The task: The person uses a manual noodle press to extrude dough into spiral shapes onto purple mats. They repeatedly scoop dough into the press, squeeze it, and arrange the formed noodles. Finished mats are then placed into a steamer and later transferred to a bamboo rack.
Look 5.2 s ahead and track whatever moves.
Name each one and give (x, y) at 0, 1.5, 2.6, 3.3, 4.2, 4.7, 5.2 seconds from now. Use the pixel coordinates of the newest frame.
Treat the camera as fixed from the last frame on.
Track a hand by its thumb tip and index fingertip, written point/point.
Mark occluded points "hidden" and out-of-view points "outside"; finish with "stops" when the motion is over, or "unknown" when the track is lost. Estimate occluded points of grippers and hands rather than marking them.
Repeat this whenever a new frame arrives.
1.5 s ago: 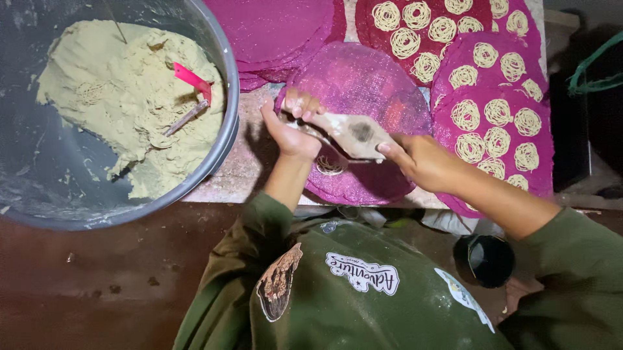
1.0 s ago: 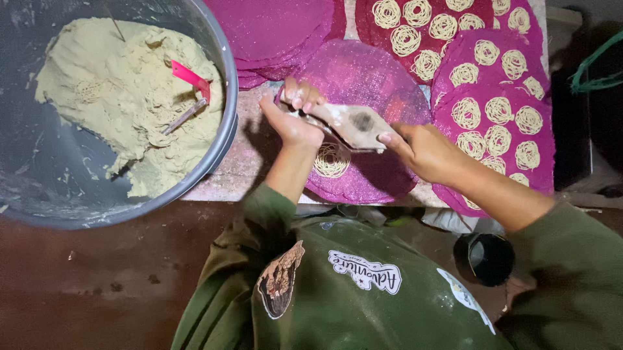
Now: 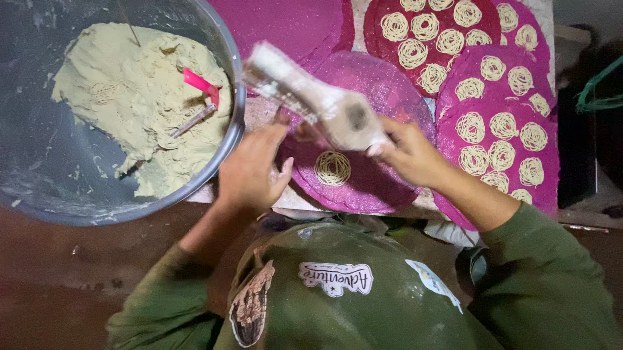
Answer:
wooden noodle press: (341, 117) outside (12, 140) outside outside outside outside
dough-covered knife: (192, 122) (176, 107) hidden (126, 5) (130, 8) (105, 119) (130, 144)
left hand: (282, 157)/(277, 123) outside (49, 151)/outside (14, 144)/outside (14, 137)/outside outside outside
right hand: (366, 149)/(358, 127) (184, 106)/(185, 105) (83, 30)/(95, 32) (135, 154)/(96, 135) (132, 32)/(123, 17) (134, 120)/(138, 116) (144, 150)/(145, 147)

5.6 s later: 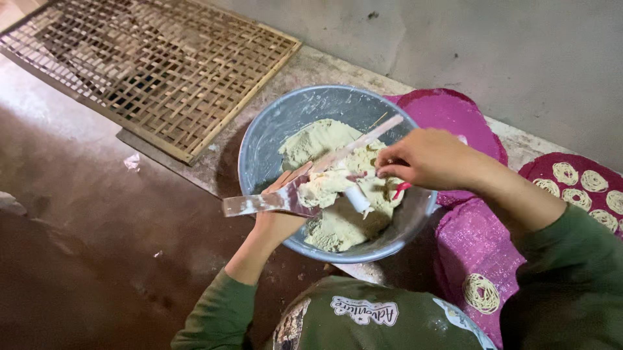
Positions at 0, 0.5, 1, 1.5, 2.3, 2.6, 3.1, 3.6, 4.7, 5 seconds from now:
wooden noodle press: (307, 190) (302, 181) (310, 179) (305, 179) (278, 159) (284, 160) (339, 168) (506, 294) outside (608, 349)
dough-covered knife: (375, 173) (371, 172) (359, 174) (366, 167) (336, 201) (343, 188) (360, 229) stops
round purple mesh mat: (482, 258) (482, 258) (482, 258) (482, 258) (482, 258) (482, 258) (482, 258) (482, 258) (513, 291) (502, 298)
left hand: (319, 200)/(312, 166) (317, 189)/(314, 164) (313, 181)/(306, 150) (313, 180)/(297, 147) (297, 166)/(288, 147) (301, 172)/(284, 143) (336, 205)/(338, 183) (504, 320)/(504, 288) (449, 257)/(447, 242) (438, 292)/(434, 274)
right hand: (382, 177)/(381, 170) (390, 178)/(392, 174) (382, 185)/(381, 180) (389, 172)/(384, 168) (353, 211)/(334, 191) (347, 191)/(335, 176) (389, 180)/(377, 141) (571, 341)/(567, 313) outside outside

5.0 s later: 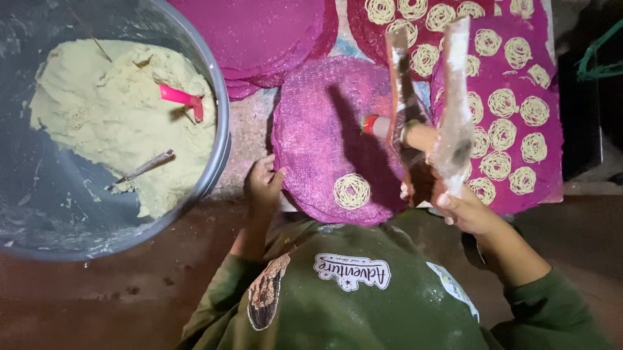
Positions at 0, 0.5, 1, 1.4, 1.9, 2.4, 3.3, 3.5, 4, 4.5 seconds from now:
wooden noodle press: (428, 138) (412, 137) (347, 182) (336, 137) (328, 128) (332, 120) (396, 103) (395, 118) (341, 134) (331, 124)
round purple mesh mat: (346, 140) (339, 132) (342, 121) (342, 121) (342, 121) (342, 121) (346, 131) (343, 138) (350, 139) (350, 139)
left hand: (285, 168)/(278, 153) (277, 161)/(270, 146) (230, 128)/(274, 87) (234, 93)/(245, 87) (219, 83)/(244, 82) (232, 70)/(262, 65) (282, 147)/(273, 132) (293, 181)/(277, 160) (220, 90)/(256, 89) (226, 84)/(246, 92)
right hand: (443, 197)/(438, 197) (432, 195)/(408, 180) (400, 191)/(373, 222) (380, 147)/(379, 181) (365, 140)/(376, 166) (365, 134)/(364, 143) (429, 127)/(405, 131) (432, 138)/(412, 158) (382, 139)/(379, 171) (359, 132)/(373, 148)

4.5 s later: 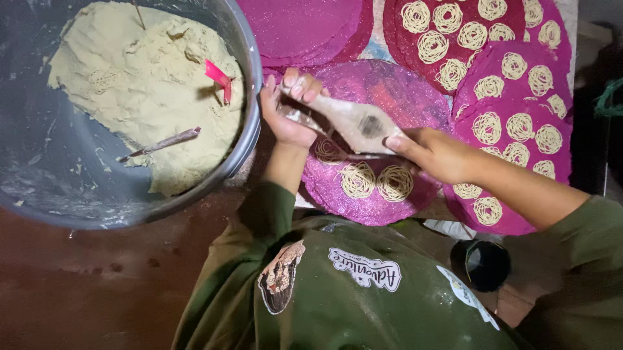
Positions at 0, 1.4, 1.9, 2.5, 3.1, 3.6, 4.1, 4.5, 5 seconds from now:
wooden noodle press: (360, 127) (388, 98) (351, 77) (357, 75) (369, 55) (382, 116) (387, 126) (387, 124) (400, 109)
left hand: (263, 74)/(282, 84) (319, 124)/(314, 92) (261, 14)/(287, 32) (267, 13)/(289, 28) (319, 49)/(334, 61) (306, 57)/(337, 55) (313, 64)/(329, 85) (311, 64)/(328, 82) (349, 88)/(362, 102)
right hand: (387, 139)/(394, 156) (418, 120)/(408, 142) (379, 91)/(382, 112) (385, 81)/(388, 102) (395, 72)/(392, 91) (419, 121)/(413, 152) (418, 137)/(417, 144) (413, 136)/(412, 147) (426, 127)/(429, 143)

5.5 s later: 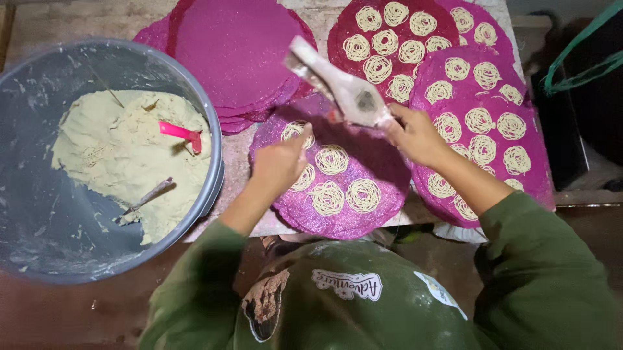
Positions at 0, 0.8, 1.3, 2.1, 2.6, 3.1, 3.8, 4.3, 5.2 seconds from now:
wooden noodle press: (354, 100) (101, 268) (30, 188) outside (43, 184) (30, 178) (42, 178) (32, 182) outside
dough-covered knife: (149, 196) (149, 196) (152, 194) (158, 189) (91, 136) (19, 152) (18, 147) outside (75, 193)
left hand: (309, 156)/(311, 121) (137, 296)/(158, 285) (74, 217)/(62, 201) outside (70, 192)/(5, 154) (69, 186)/(47, 170) (73, 186)/(36, 160) (58, 184)/(22, 169) outside
right hand: (377, 122)/(381, 126) (180, 245)/(192, 226) (81, 137)/(52, 121) (182, 187)/(180, 185) (119, 132)/(118, 135) (95, 132)/(87, 129) (79, 113)/(80, 115) (51, 107)/(42, 105) (105, 192)/(76, 181)

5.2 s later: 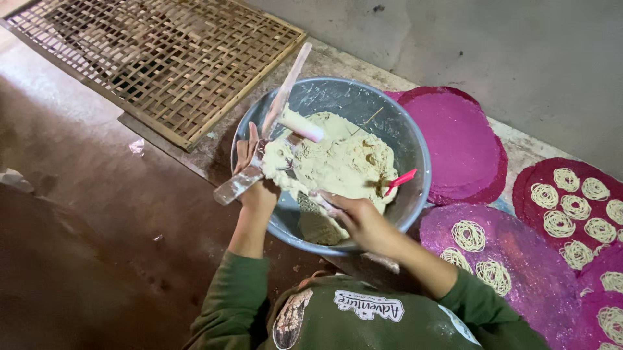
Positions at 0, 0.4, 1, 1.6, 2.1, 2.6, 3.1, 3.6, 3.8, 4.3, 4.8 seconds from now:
wooden noodle press: (271, 151) (281, 153) (304, 176) (283, 163) (278, 151) (272, 162) (279, 138) (301, 143) (260, 133) (387, 215) (452, 307)
dough-covered knife: (326, 204) (332, 193) (342, 182) (353, 166) (333, 171) (359, 131) (335, 153) (328, 169) (330, 167) (349, 191) (386, 238)
left hand: (287, 158)/(259, 129) (290, 164)/(272, 128) (312, 192)/(310, 163) (303, 181)/(288, 153) (293, 163)/(263, 130) (272, 195)/(277, 177) (299, 170)/(296, 154) (323, 176)/(322, 156) (285, 165)/(266, 130) (360, 258)/(372, 224) (460, 336)/(465, 281)
right hand: (334, 212)/(323, 193) (337, 203)/(328, 184) (363, 190)/(358, 185) (373, 180)/(364, 168) (343, 187)/(331, 169) (375, 143)/(360, 126) (343, 165)/(337, 145) (324, 164)/(323, 167) (336, 178)/(329, 161) (457, 197)/(436, 138) (492, 343)/(493, 317)

